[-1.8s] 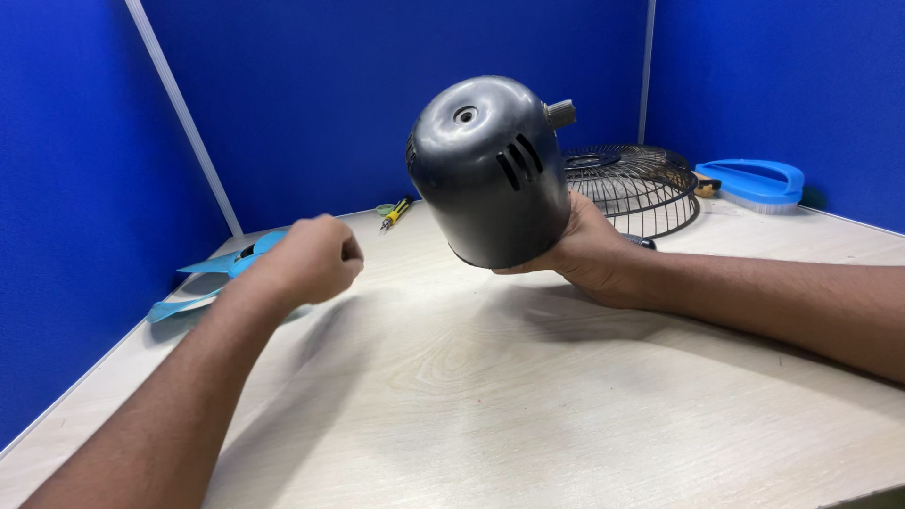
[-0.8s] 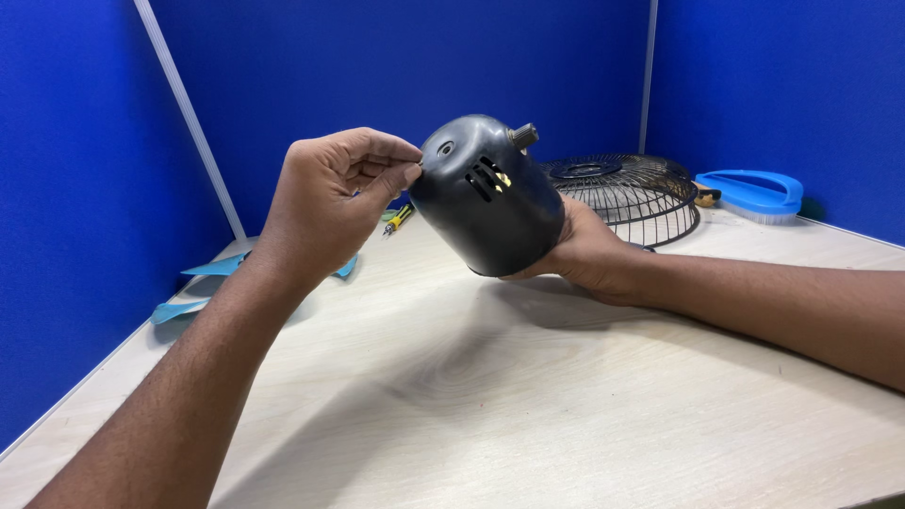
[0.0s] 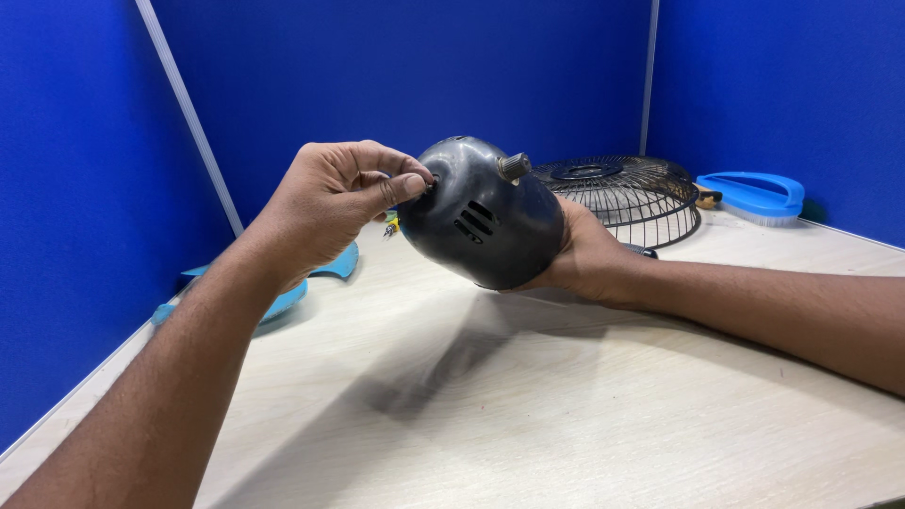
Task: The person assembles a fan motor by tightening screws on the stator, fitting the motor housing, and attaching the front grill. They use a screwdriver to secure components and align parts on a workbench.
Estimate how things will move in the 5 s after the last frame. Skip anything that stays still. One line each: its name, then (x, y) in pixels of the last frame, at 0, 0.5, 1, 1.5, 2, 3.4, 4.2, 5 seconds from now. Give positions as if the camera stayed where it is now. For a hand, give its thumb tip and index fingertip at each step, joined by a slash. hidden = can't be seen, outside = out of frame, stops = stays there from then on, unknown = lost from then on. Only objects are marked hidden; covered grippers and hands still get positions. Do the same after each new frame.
black fan motor housing with motor: (481, 213) (481, 216) (495, 201) (477, 204) (468, 191) (468, 170) stops
left hand: (420, 185)/(427, 183) (423, 185)/(419, 183) (461, 213)/(442, 159) (455, 184)/(414, 160) (441, 175)/(398, 151) (430, 164)/(386, 130) (442, 169)/(396, 122) (428, 166)/(388, 129)
right hand: (504, 285)/(498, 222) (501, 284)/(495, 227) (507, 275)/(503, 226) (499, 273)/(502, 224) (495, 261)/(500, 214) (491, 250)/(495, 186) (491, 242)/(503, 163) (493, 232)/(497, 184)

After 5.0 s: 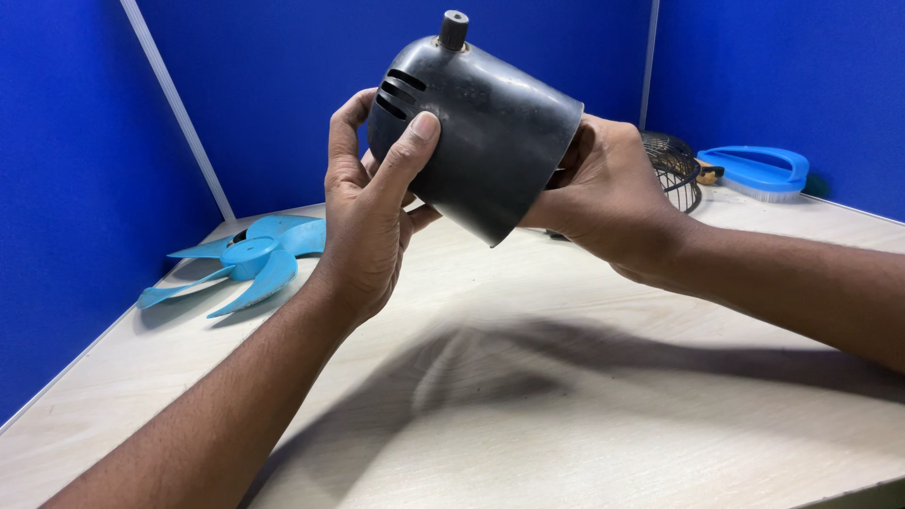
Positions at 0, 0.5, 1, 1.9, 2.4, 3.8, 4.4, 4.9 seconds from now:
black fan motor housing with motor: (475, 139) (476, 136) (466, 121) (479, 121) (494, 152) (475, 179) (486, 187) (483, 194)
left hand: (424, 132)/(383, 95) (430, 134)/(385, 88) (420, 121)/(374, 64) (428, 126)/(383, 68) (452, 141)/(420, 124) (399, 168)/(462, 211) (463, 188)/(524, 251) (478, 203)/(502, 251)
right hand: (493, 206)/(498, 155) (496, 210)/(502, 147) (495, 219)/(501, 148) (500, 209)/(509, 135) (511, 213)/(517, 145) (536, 185)/(550, 27) (522, 210)/(532, 110) (505, 222)/(519, 148)

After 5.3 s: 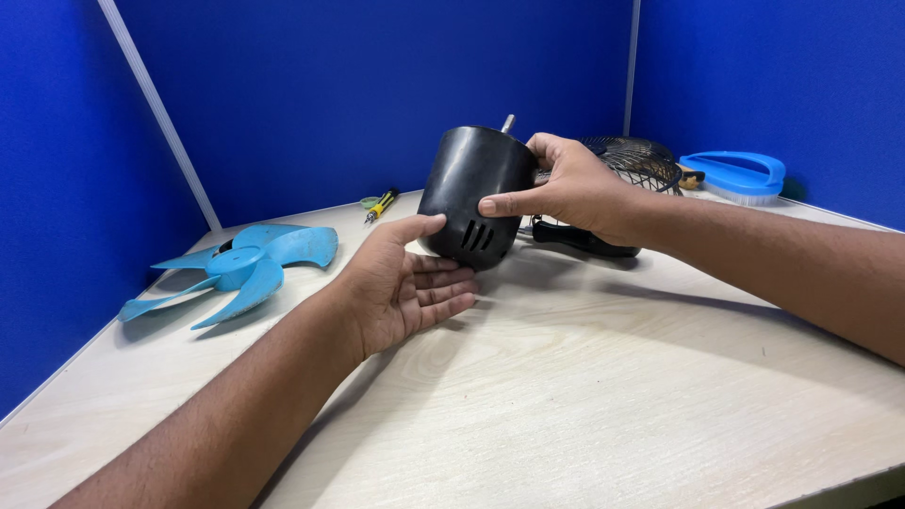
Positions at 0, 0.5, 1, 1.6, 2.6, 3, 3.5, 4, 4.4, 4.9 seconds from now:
black fan motor housing with motor: (475, 197) (475, 203) (423, 219) (398, 224) (398, 231) (401, 217) (394, 219) stops
black wire rear grill with clips: (608, 161) (608, 161) (608, 161) (608, 161) (608, 161) (576, 162) (575, 108) (645, 50) outside (449, 19)
left hand: (437, 223)/(454, 266) (438, 262)/(434, 268) (391, 196)/(398, 237) (439, 246)/(329, 204) (410, 238)/(345, 196) (384, 197)/(359, 207) (363, 178)/(380, 225) (364, 176)/(372, 225) (359, 175)/(369, 221) (359, 167)/(373, 219)
right hand: (489, 210)/(504, 168) (494, 200)/(506, 188) (464, 260)/(458, 238) (447, 368)/(436, 264) (574, 219)/(572, 146) (612, 232)/(596, 157) (608, 133)/(612, 90) (744, 38)/(729, 48) (742, 22)/(724, 24) (603, 46)/(564, 60)

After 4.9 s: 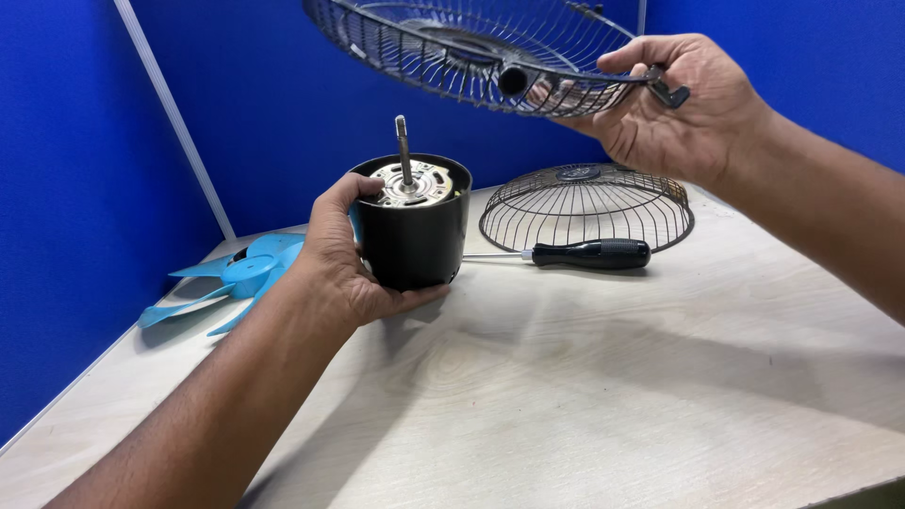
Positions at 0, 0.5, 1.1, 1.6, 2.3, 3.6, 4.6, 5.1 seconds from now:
black fan motor housing with motor: (412, 226) (416, 230) (424, 224) (431, 223) (425, 208) (434, 227) (447, 248) (442, 260)
black wire rear grill with clips: (474, 51) (412, 129) (416, 164) (418, 167) (402, 170) (461, 185) (432, 177) (434, 178)
left hand: (379, 183)/(391, 233) (373, 169)/(406, 224) (314, 178)/(416, 212) (344, 179)/(424, 191) (357, 185)/(445, 172) (374, 185)/(451, 200) (397, 197)/(441, 248) (385, 215)/(403, 248)
right hand: (618, 65)/(578, 79) (570, 69)/(534, 103) (564, 90)/(522, 129) (577, 79)/(536, 125) (584, 88)/(561, 111) (555, 232)/(500, 262) (562, 98)/(494, 134) (586, 102)/(529, 131)

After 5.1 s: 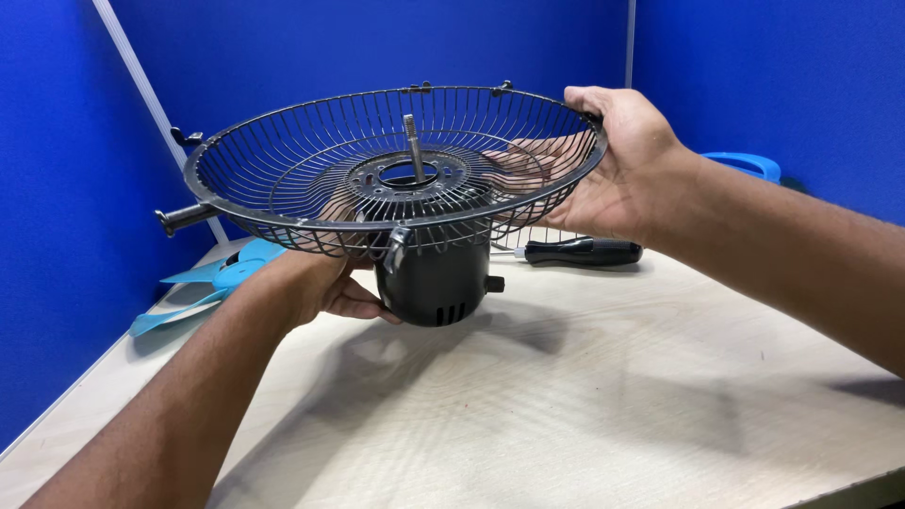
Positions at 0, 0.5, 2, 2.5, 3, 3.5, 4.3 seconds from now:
black wire rear grill with clips: (406, 174) (409, 185) (397, 184) (381, 182) (383, 181) (395, 181) (394, 187)
left hand: (372, 214)/(392, 246) (376, 205)/(392, 209) (416, 250)/(415, 224) (417, 249)/(419, 214) (431, 256)/(426, 223) (436, 254)/(423, 217) (444, 257)/(428, 219)
right hand: (570, 93)/(515, 124) (576, 104)/(538, 117) (522, 42)/(522, 21) (377, 137)/(374, 132) (372, 139)/(377, 136) (390, 136)/(396, 133) (387, 155)/(398, 157)

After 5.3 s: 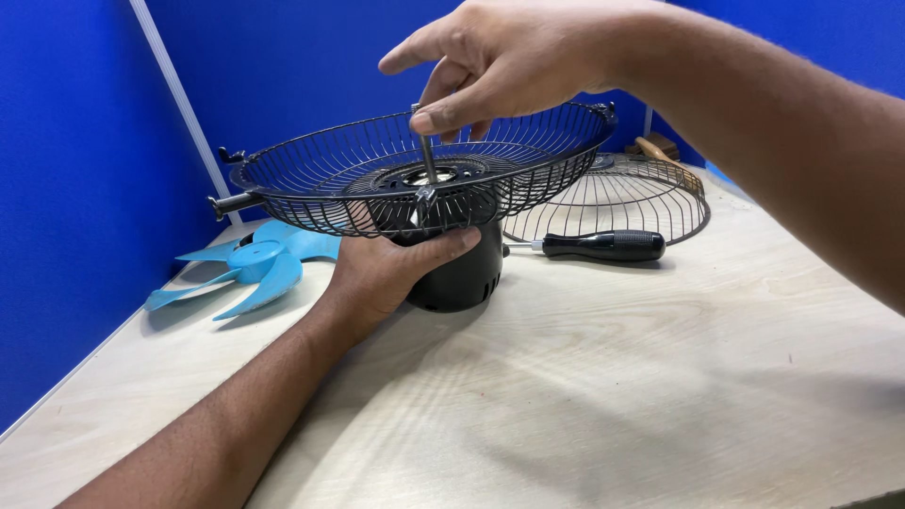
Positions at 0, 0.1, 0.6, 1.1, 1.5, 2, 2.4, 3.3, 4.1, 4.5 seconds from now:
black fan motor housing with motor: (447, 247) (449, 249) (431, 240) (429, 229) (432, 220) (436, 232) (441, 230) (426, 219) (471, 235) (467, 248)
black wire rear grill with clips: (426, 175) (427, 177) (437, 179) (465, 196) (477, 196) (501, 193) (507, 189) (491, 180) (508, 165) (474, 170)
left hand: (477, 241)/(455, 214) (477, 241)/(455, 217) (478, 247)/(445, 209) (475, 267)/(430, 204) (469, 246)/(446, 199) (373, 269)/(384, 263) (383, 264)/(388, 261) (371, 231)/(376, 250) (439, 242)/(432, 222) (468, 296)/(459, 243)
right hand: (422, 125)/(402, 59) (438, 127)/(418, 59) (451, 158)/(441, 140) (468, 194)/(477, 199) (478, 203)/(479, 204) (494, 202)/(489, 209) (502, 200)/(499, 208) (489, 185)/(486, 193) (493, 170)/(509, 163) (460, 176)/(480, 155)

